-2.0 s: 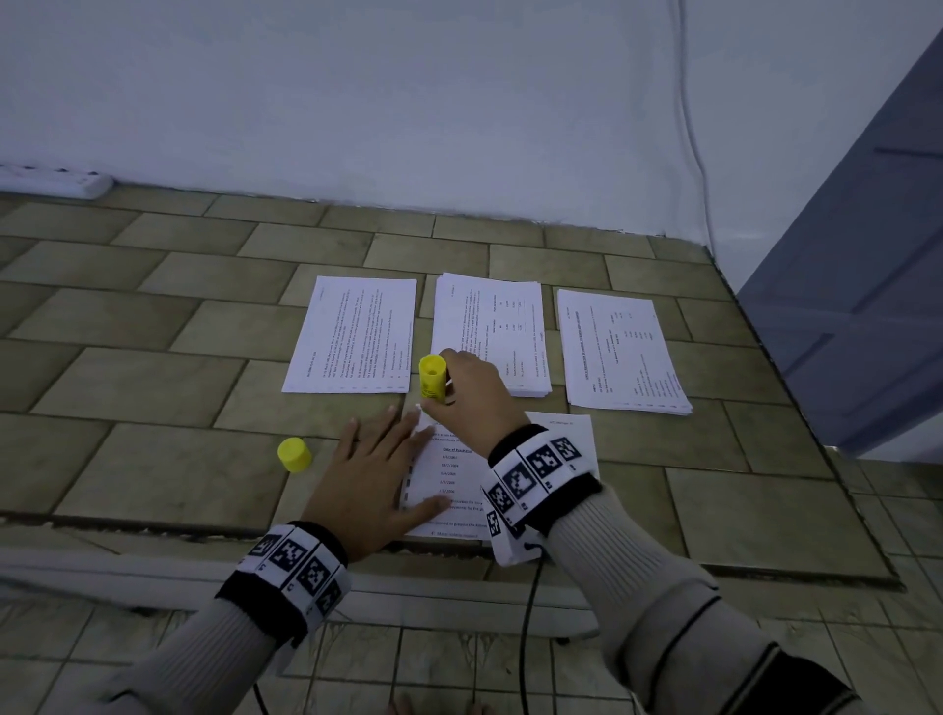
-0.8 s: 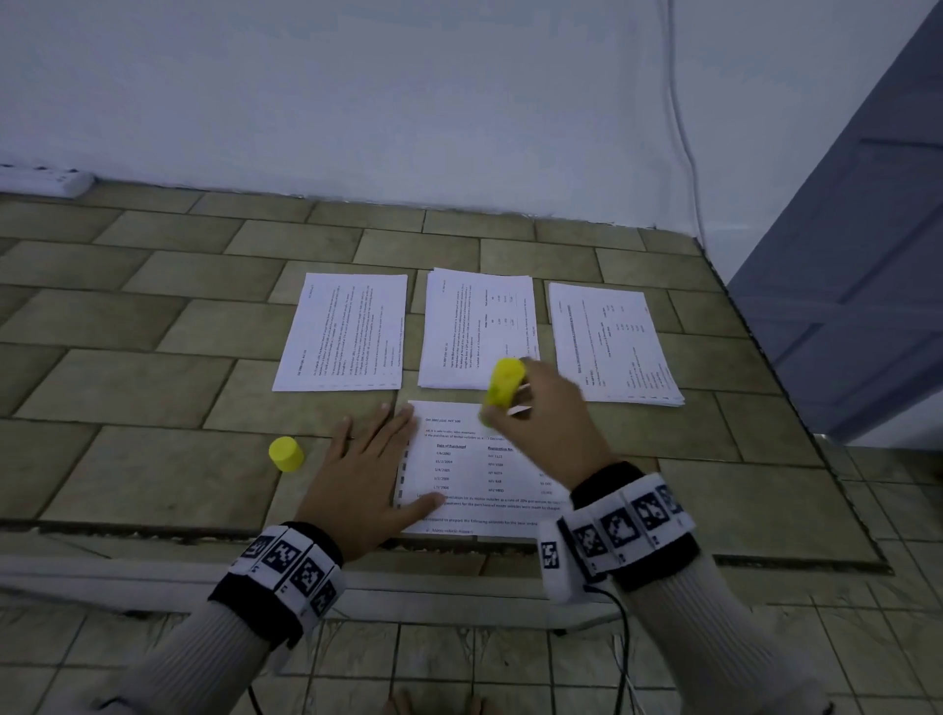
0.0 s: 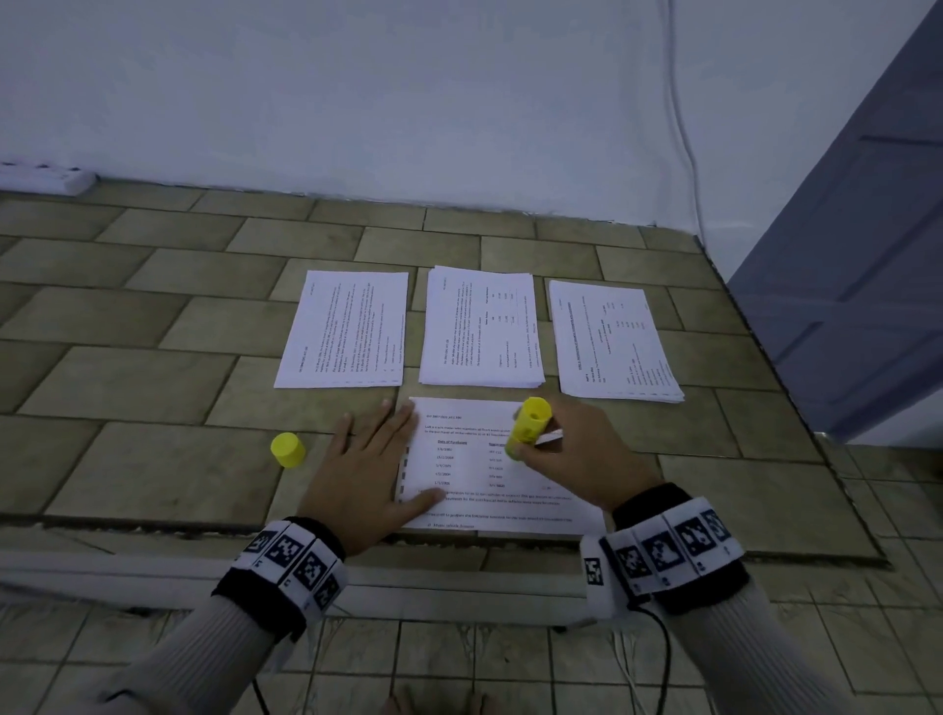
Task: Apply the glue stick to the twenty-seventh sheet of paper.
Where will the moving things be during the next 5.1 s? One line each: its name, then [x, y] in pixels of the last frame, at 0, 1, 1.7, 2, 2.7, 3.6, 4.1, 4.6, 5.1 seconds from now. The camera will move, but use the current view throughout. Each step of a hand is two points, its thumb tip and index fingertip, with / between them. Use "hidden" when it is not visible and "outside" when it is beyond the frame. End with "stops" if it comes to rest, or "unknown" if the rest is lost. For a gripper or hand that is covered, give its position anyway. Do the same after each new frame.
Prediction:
yellow glue stick: [528, 426] [431, 469] [559, 482] [610, 487] [421, 482] [425, 381] [463, 402] [507, 482] [505, 382]
left hand: [442, 489]/[415, 411] [447, 511]/[417, 419] [450, 522]/[415, 408] [451, 523]/[416, 409] [446, 507]/[415, 431] [453, 524]/[414, 415] [452, 520]/[415, 411] [452, 510]/[414, 415] [451, 510]/[413, 409]
right hand: [514, 442]/[524, 432] [421, 489]/[429, 465] [547, 502]/[543, 482] [604, 513]/[594, 492] [411, 504]/[415, 474] [419, 401]/[428, 386] [456, 421]/[465, 409] [497, 495]/[496, 480] [499, 398]/[512, 393]

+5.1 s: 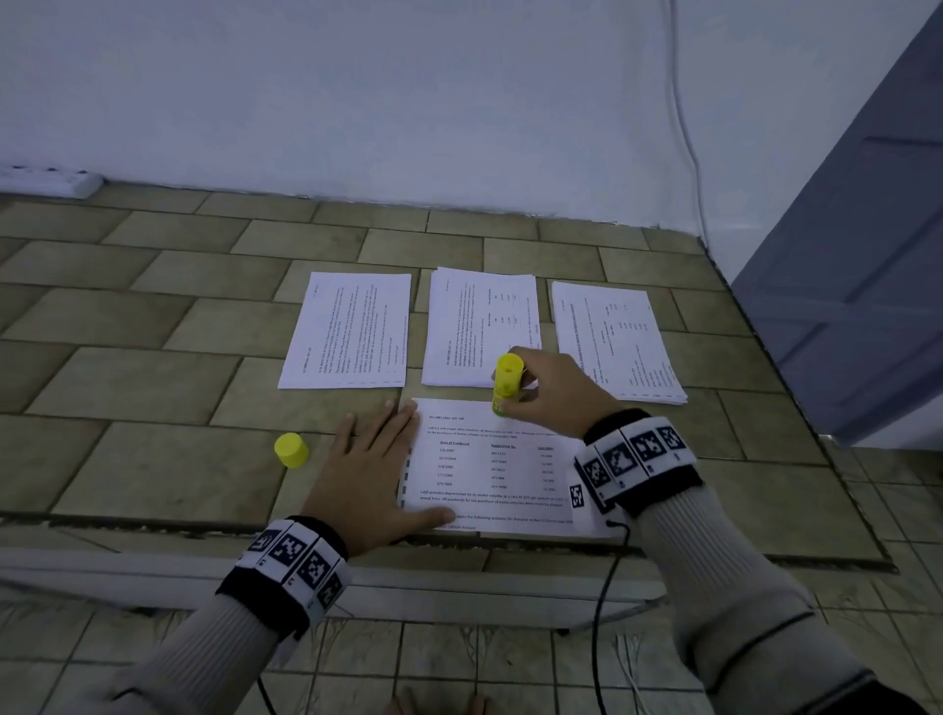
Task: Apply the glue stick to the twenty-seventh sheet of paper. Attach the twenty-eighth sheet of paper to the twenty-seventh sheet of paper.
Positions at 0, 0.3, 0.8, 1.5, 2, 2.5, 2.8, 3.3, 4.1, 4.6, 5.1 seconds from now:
yellow glue stick: [507, 383] [521, 388] [608, 486] [586, 382] [619, 434] [697, 401] stops
printed sheet with bold heading and lists: [616, 342] [616, 342] [616, 342] [616, 342] [616, 342] [616, 342] [616, 342] [612, 337] [575, 298] [498, 428] [504, 409]
left hand: [453, 511]/[415, 409] [453, 511]/[416, 412] [453, 511]/[415, 410] [454, 511]/[417, 413] [454, 511]/[417, 412] [451, 507]/[417, 416] [453, 511]/[416, 416] [452, 516]/[421, 418] [424, 457]/[409, 394] [418, 407]/[433, 393] [415, 438]/[430, 408]
right hand: [502, 399]/[515, 394] [514, 406]/[523, 402] [595, 507]/[588, 488] [575, 396]/[581, 380] [612, 444]/[621, 423] [681, 411]/[711, 391] [660, 442]/[691, 458] [570, 385]/[591, 365] [575, 329]/[583, 306] [549, 473]/[540, 442] [594, 434]/[589, 405]

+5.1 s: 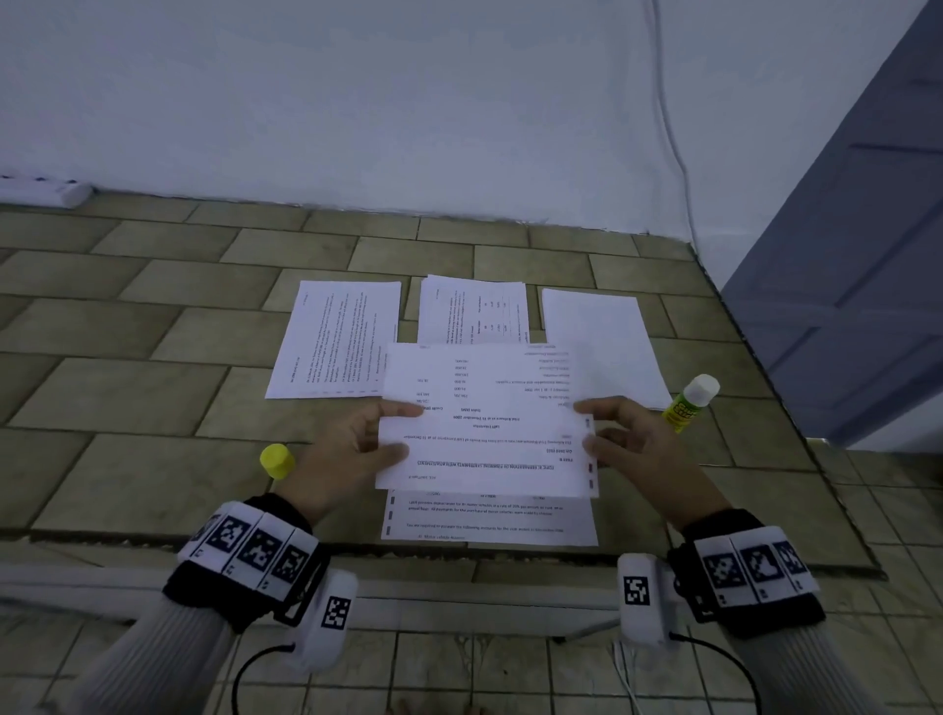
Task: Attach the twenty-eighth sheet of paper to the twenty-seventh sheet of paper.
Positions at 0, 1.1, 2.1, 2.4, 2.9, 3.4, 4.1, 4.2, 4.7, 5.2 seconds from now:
printed sheet with bold heading and lists: [486, 420] [490, 467] [490, 470] [500, 471] [500, 471] [500, 471] [500, 471] [500, 471] [484, 475] [487, 478]
left hand: [402, 448]/[418, 417] [417, 486]/[421, 469] [450, 458]/[422, 405] [430, 463]/[411, 435] [432, 466]/[411, 424] [433, 465]/[411, 432] [445, 466]/[412, 423] [449, 471]/[411, 423] [457, 492]/[413, 412] [458, 492]/[416, 416]
right hand: [582, 442]/[576, 413] [572, 490]/[566, 459] [536, 474]/[540, 439] [417, 475]/[435, 421] [523, 464]/[543, 414] [433, 469]/[455, 415] [565, 444]/[550, 412] [545, 446]/[528, 413] [526, 449]/[533, 420] [541, 438]/[534, 417]

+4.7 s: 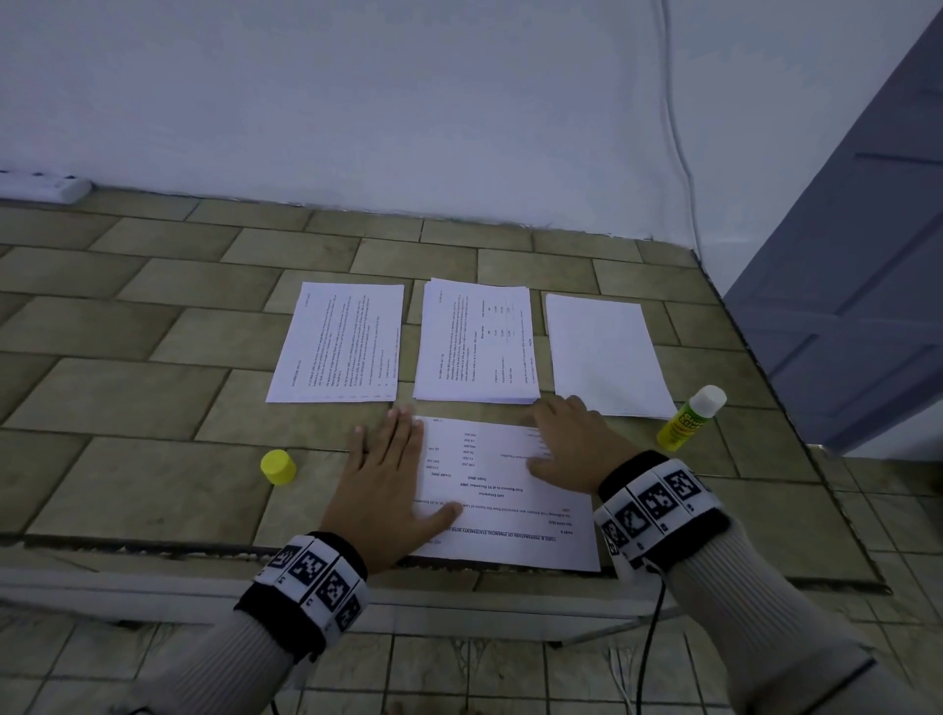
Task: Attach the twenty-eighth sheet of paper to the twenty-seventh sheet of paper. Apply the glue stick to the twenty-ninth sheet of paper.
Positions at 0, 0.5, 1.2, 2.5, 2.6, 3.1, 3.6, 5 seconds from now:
printed sheet with bold heading and lists: [494, 491] [495, 492] [520, 358] [475, 341] stops
left hand: [460, 502]/[416, 418] [462, 502]/[419, 422] [462, 496]/[412, 413] [464, 495]/[423, 418] [463, 494]/[423, 420] [452, 479]/[416, 409] [391, 369]/[353, 341] [367, 339]/[345, 349]
right hand: [530, 458]/[536, 428] [545, 446]/[538, 424] [602, 352]/[593, 339] [514, 384]/[524, 366] [516, 386]/[522, 368] [532, 356]/[536, 338] [664, 373]/[726, 361] [663, 417]/[677, 406]

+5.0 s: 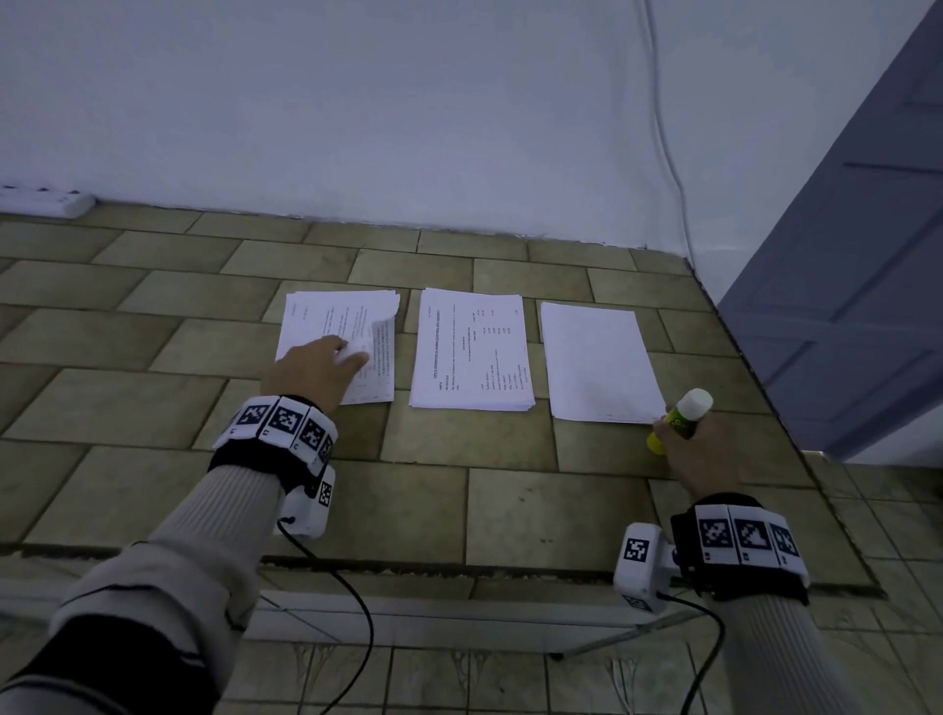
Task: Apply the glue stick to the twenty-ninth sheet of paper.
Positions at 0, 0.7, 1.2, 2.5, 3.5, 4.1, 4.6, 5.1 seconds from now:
yellow glue stick: [679, 422] [639, 417] [561, 407] [483, 395] [434, 431] [529, 435] [588, 439] [417, 496]
printed sheet with text paragraphs: [337, 342] [495, 466] [483, 499] stops
left hand: [363, 348]/[342, 357] [433, 500]/[462, 466] [449, 499]/[435, 439] [446, 507]/[423, 438] [449, 511]/[426, 426] [446, 516]/[421, 432] [448, 520]/[423, 432] [437, 529]/[423, 440]
right hand: [657, 423]/[670, 412] [622, 422]/[645, 399] [550, 416]/[559, 398] [469, 412]/[482, 399] [418, 452]/[432, 436] [513, 451]/[526, 444] [572, 451]/[582, 448] [406, 517]/[410, 486]

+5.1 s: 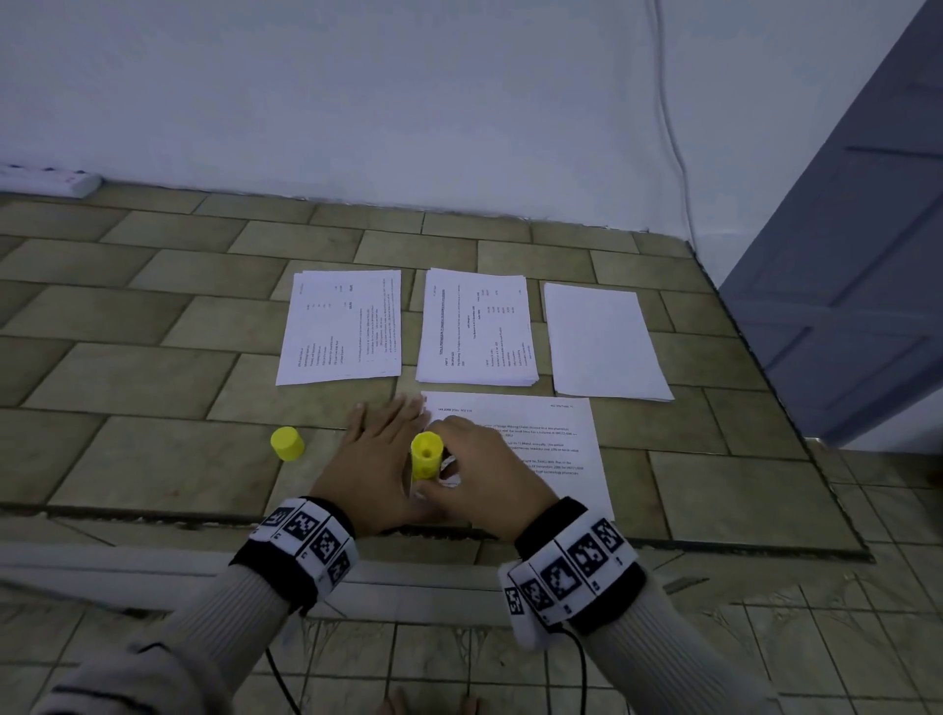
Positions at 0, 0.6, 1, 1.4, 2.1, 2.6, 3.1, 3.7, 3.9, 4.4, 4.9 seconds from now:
yellow glue stick: [426, 461] [571, 467] [624, 465] [490, 451] [440, 414] [468, 381] [524, 474] [513, 383] [512, 370] [588, 450] [585, 428]
left hand: [444, 496]/[429, 413] [457, 509]/[429, 404] [456, 505]/[428, 405] [458, 506]/[430, 406] [460, 506]/[433, 401] [457, 494]/[429, 403] [456, 495]/[422, 404] [454, 497]/[422, 404] [454, 497]/[422, 403] [446, 486]/[411, 402] [455, 495]/[411, 397]
right hand: [416, 481]/[420, 452] [555, 486]/[560, 474] [614, 485]/[613, 471] [476, 469]/[480, 447] [433, 436]/[438, 417] [458, 402]/[473, 395] [509, 493]/[507, 470] [506, 404]/[516, 397] [506, 388]/[514, 381] [573, 469]/[574, 451] [573, 446]/[574, 434]

